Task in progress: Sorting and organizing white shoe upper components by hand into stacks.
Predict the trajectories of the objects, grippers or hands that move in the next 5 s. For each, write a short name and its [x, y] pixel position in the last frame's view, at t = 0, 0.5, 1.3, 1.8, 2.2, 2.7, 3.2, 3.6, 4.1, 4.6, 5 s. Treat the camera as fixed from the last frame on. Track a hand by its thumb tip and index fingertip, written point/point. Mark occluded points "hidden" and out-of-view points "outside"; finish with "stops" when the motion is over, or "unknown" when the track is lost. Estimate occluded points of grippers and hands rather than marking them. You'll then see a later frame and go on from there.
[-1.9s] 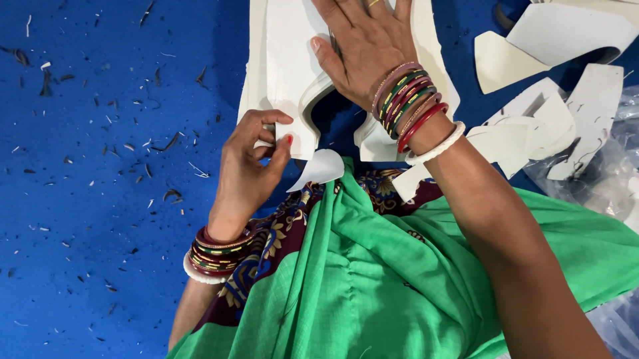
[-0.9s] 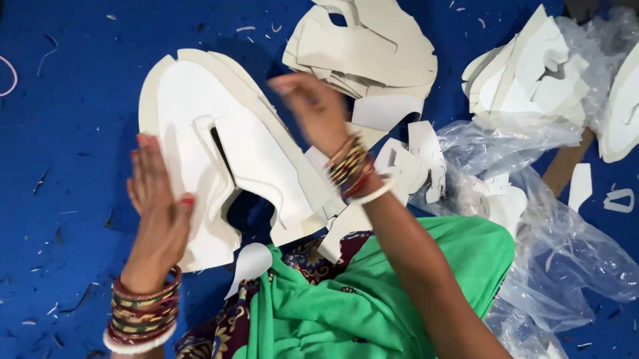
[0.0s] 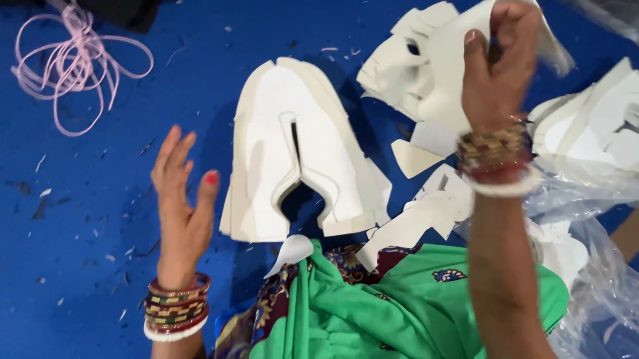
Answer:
cream U-shaped shoe upper: [469, 70] [336, 126] [258, 152] stops
white side panel: [404, 227] [404, 227] [404, 227] [392, 246] [449, 242] [226, 191] [315, 270] [329, 278] [317, 283] stops
white perforated toe piece: hidden hidden hidden hidden hidden hidden hidden hidden hidden [473, 203] [485, 197]
left hand: [206, 174]/[192, 137] [144, 199]/[226, 167] [171, 242]/[178, 243] [185, 231]/[181, 218] [284, 231]/[286, 211] [218, 197]/[224, 175] [316, 257]/[320, 232] [358, 277]/[357, 244] [413, 265]/[415, 223] [420, 282]/[414, 214] [399, 230]/[403, 221]
right hand: [472, 37]/[489, 29] [368, 122]/[369, 81] [446, 192]/[448, 180] [398, 248]/[393, 227] [440, 245]/[456, 250] [310, 150]/[301, 123] [393, 150]/[395, 135] [467, 213]/[468, 193] [490, 226]/[498, 212] [530, 207]/[531, 197] [520, 197]/[519, 187]

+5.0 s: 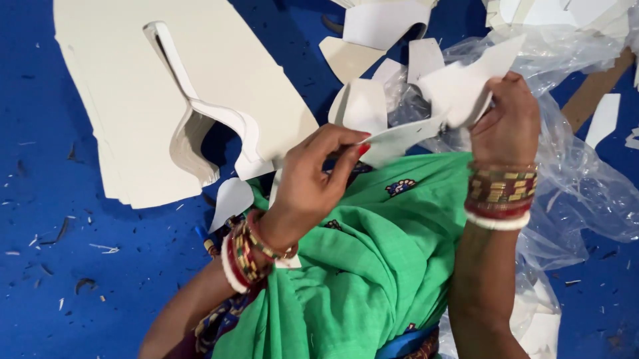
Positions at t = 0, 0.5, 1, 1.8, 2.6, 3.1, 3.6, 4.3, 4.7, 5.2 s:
white side panel: [282, 224] [282, 224] [282, 224] [282, 224] [282, 224] [282, 224] [283, 240] [83, 112] [133, 117] [138, 115]
white perforated toe piece: [454, 90] [217, 82] outside outside outside hidden hidden [93, 11] stops
left hand: [358, 148]/[361, 136] [224, 123]/[174, 57] outside outside outside unknown
right hand: [495, 83]/[493, 71] [279, 141]/[284, 106] outside outside outside unknown

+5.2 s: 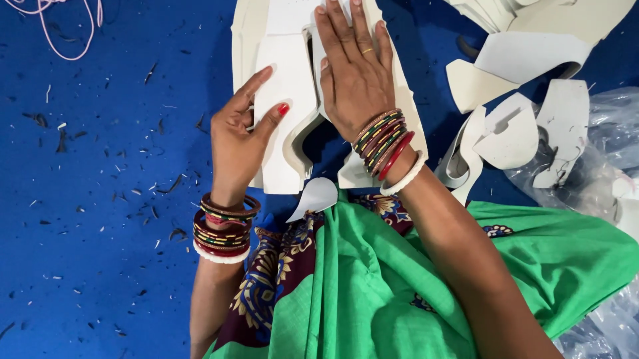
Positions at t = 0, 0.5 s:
right hand: [330, 64]/[323, 10] [322, 73]/[307, 26]

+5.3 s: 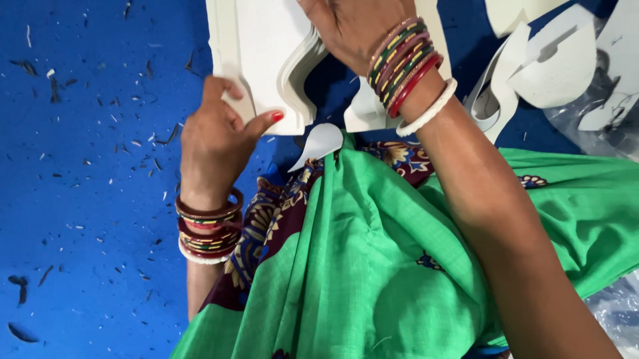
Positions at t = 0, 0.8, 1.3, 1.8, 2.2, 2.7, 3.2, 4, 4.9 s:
white side panel: [272, 55] [269, 38] [271, 54] stops
white side panel: [504, 80] [504, 80] [504, 80] [504, 80] [580, 87] outside outside outside [393, 54]
curled white panel strip: hidden hidden [593, 249] [593, 249] [593, 249] [558, 188] [498, 129] [492, 162] [459, 158]
left hand: [279, 120]/[243, 97] [280, 47]/outside [142, 143]/[148, 63] [167, 132]/[189, 106] [178, 140]/[206, 86] [557, 215]/[537, 106] [491, 190]/[503, 148] [456, 214]/[500, 169] [263, 67]/[327, 19]

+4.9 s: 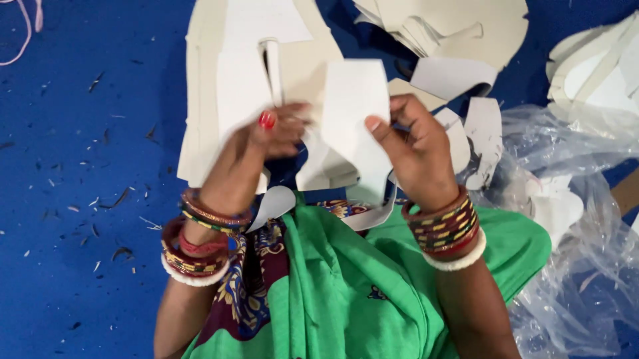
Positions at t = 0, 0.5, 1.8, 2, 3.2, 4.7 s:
white side panel: [356, 120] [305, 91] [293, 91] [295, 94] [308, 102] [349, 91]
cream U-shaped shoe upper: [464, 28] [464, 28] [464, 28] [464, 28] [464, 28] [481, 12]
left hand: [266, 116]/[302, 99] [251, 63]/[267, 34] [269, 75]/[271, 43] [280, 85]/[271, 42] unknown
right hand: [369, 126]/[373, 118] [331, 83]/[329, 77] [315, 84]/[328, 65] [313, 85]/[323, 67] [335, 160]/[333, 142] [525, 52]/[552, 54]

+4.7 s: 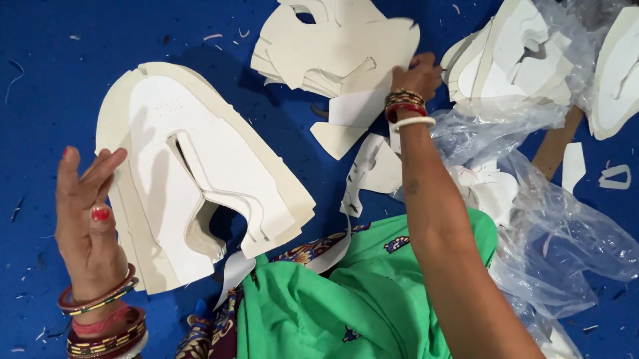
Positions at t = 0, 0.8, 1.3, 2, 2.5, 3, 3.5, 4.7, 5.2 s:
cream U-shaped shoe upper: [344, 50] [349, 68] [220, 118] [166, 141] [160, 147] [166, 145] stops
white side panel: [357, 108] [358, 116] [276, 174] [172, 248] [167, 251] [151, 262] [421, 93] [354, 111] [354, 111]
white rounded toe piece: [380, 167] [380, 167] [380, 167] [380, 167] [380, 167] [380, 167] [380, 167] [124, 105] [89, 72]
left hand: [111, 210]/[82, 154] [164, 197]/[88, 142] [107, 187]/[112, 174] [93, 178]/[70, 163] [103, 195]/[78, 181] [73, 201]/[45, 195] [131, 180]/[89, 158] [126, 186]/[16, 150] [78, 106]/[57, 81]
right hand: [395, 68]/[416, 63] [393, 45]/[408, 16] [291, 74]/[315, 62] [192, 153]/[194, 114] [179, 224]/[183, 191] [167, 239]/[169, 220] [416, 105]/[420, 105] [156, 98]/[142, 38] [136, 74]/[136, 54]

